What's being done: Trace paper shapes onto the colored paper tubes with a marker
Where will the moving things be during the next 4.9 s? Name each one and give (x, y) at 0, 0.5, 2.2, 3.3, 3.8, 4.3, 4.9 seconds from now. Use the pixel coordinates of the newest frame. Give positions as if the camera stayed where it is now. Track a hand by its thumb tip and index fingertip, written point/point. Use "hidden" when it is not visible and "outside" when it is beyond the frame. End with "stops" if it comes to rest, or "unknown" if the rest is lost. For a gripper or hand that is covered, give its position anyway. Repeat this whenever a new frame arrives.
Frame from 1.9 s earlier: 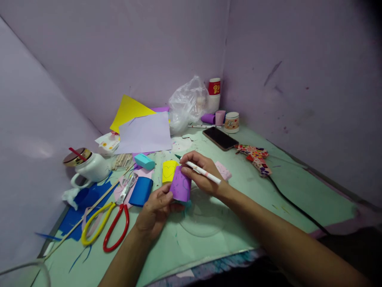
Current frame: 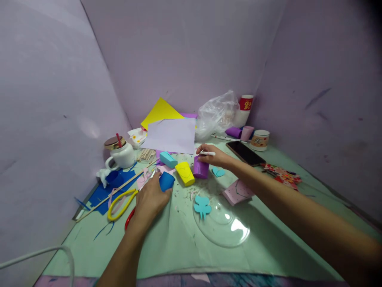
white marker with green tip: (205, 153) (210, 185) (271, 166) (205, 228) (216, 221) (278, 183) (213, 197)
dark blue paper tube: (165, 183) (180, 196) (163, 171) stops
turquoise paper tube: (168, 159) (168, 159) (169, 153) (182, 233) (179, 220) (151, 201) (167, 177)
left hand: (172, 187)/(164, 174) (185, 208)/(186, 180) (172, 144)/(168, 146) unknown
right hand: (200, 159)/(198, 155) (197, 209)/(194, 178) (249, 154)/(255, 151) (194, 268)/(186, 215) (194, 239)/(193, 204) (253, 165)/(243, 165) (211, 199)/(208, 185)

